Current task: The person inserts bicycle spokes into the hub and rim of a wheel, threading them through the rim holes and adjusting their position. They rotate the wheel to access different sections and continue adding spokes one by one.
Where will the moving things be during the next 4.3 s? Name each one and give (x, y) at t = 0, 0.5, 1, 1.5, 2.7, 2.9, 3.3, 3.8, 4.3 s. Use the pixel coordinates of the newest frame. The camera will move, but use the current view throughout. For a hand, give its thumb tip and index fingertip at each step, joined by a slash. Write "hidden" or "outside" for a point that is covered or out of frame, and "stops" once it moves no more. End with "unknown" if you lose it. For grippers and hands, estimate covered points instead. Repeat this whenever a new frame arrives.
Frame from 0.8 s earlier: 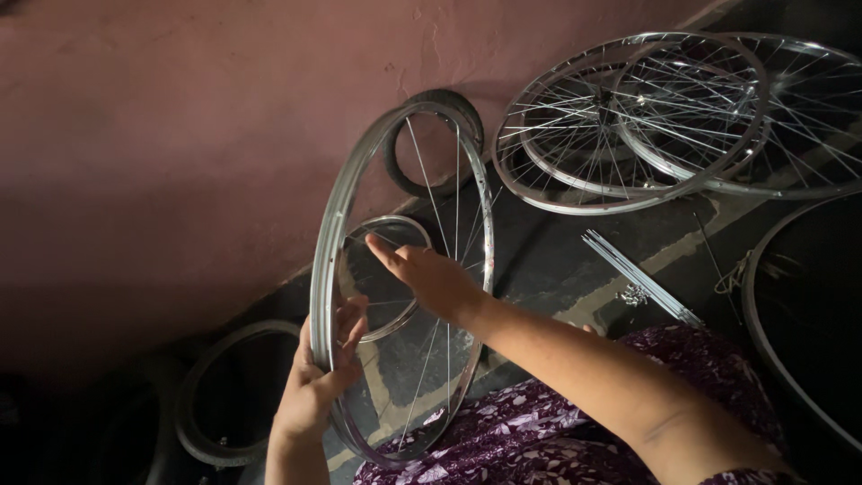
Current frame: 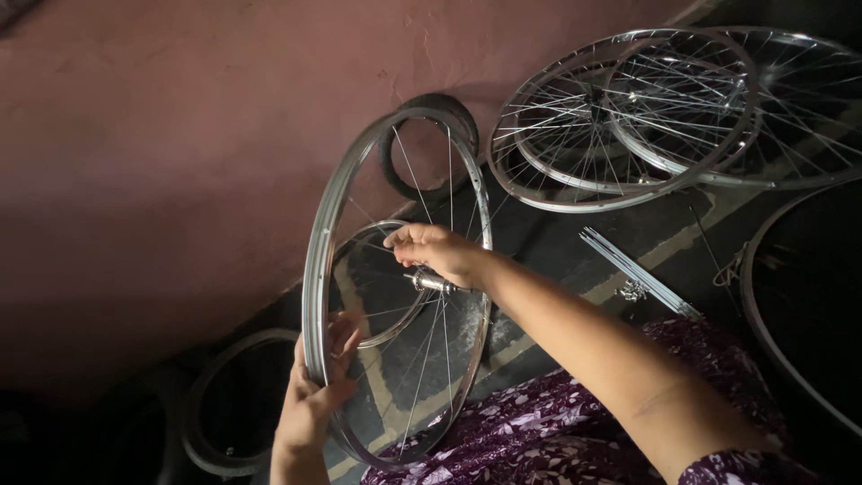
partly laced silver bicycle wheel: (400, 286) (424, 273) (417, 290) (416, 283) (416, 268) (427, 263) (454, 276) (474, 284) (478, 283)
left hand: (351, 390)/(333, 312) (397, 417)/(369, 365) (396, 341)/(354, 298) (391, 350)/(396, 322) (407, 345)/(409, 325) (432, 298)/(429, 288) (529, 301)/(516, 298) (534, 334)/(544, 333) (543, 328)/(547, 333)
right hand: (397, 251)/(388, 244) (411, 242)/(399, 237) (409, 283)/(399, 281) (523, 246)/(514, 237) (549, 265)/(548, 269) (542, 320)/(533, 317) (559, 409)/(562, 406) (571, 415)/(578, 423) (569, 411)/(573, 414)

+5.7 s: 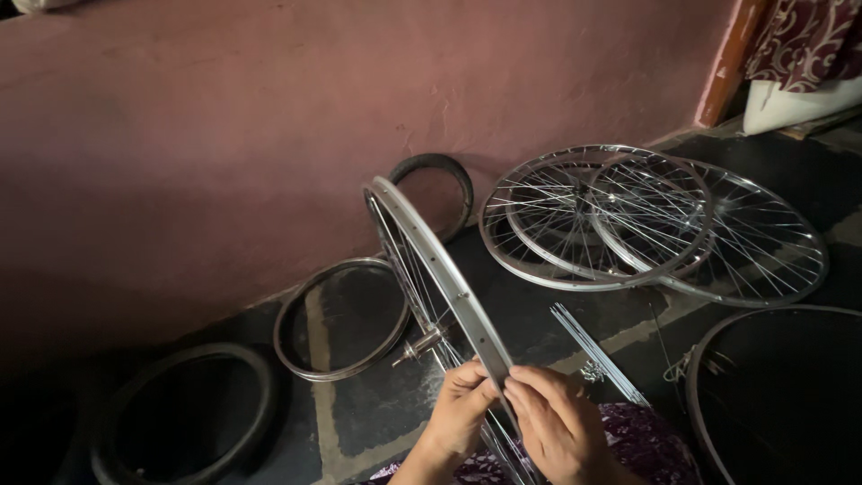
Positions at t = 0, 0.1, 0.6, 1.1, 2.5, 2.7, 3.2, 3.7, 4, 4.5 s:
partly laced silver bicycle wheel: (451, 323) (449, 321) (450, 323) (453, 322) (453, 325) (452, 325) (450, 327) (447, 330) (445, 332) (407, 321)
left hand: (497, 382)/(507, 376) (497, 381)/(506, 376) (503, 378)/(512, 374) (505, 377)/(513, 375) (503, 383)/(516, 382) (502, 387)/(511, 382) (499, 386)/(509, 383) (491, 387)/(500, 387) (488, 379)/(503, 383) (418, 416)/(404, 355)
right hand: (508, 394)/(513, 376) (507, 393)/(513, 376) (514, 392)/(517, 378) (515, 397)/(516, 381) (529, 453)/(525, 431) (527, 456)/(524, 433) (524, 460)/(518, 438) (519, 459)/(513, 438) (513, 452)/(509, 431) (442, 468)/(438, 448)

